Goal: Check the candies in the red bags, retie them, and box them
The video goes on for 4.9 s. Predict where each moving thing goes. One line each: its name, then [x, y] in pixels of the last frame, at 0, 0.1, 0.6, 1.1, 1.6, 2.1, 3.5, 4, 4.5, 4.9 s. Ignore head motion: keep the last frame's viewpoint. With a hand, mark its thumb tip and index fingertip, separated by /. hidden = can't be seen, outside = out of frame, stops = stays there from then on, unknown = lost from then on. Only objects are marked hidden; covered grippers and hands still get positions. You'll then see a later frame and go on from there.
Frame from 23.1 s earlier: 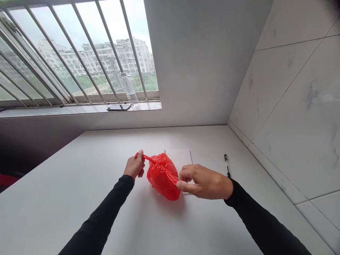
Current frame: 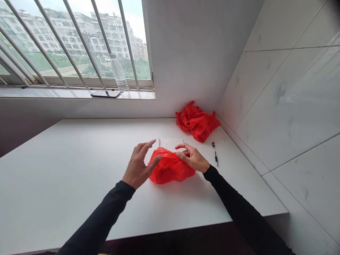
red plastic bag of candies: [171, 167] [172, 173] [182, 178] [197, 211] [181, 225] [175, 226] [172, 219] [172, 237] [176, 226] hidden
left hand: [157, 155]/[156, 146] [161, 160]/[163, 156] [162, 164]/[167, 158] [152, 190]/[151, 186] [152, 213]/[146, 206] [163, 221]/[159, 206] [155, 210]/[156, 190] [166, 225]/[161, 208] unknown
right hand: [179, 152]/[178, 153] [177, 158]/[178, 159] [207, 168]/[211, 164] [230, 166]/[225, 179] [187, 209]/[178, 213] [179, 212]/[172, 209] [188, 196]/[180, 193] [206, 213]/[200, 195] [236, 184]/[233, 168] [211, 190]/[208, 185]

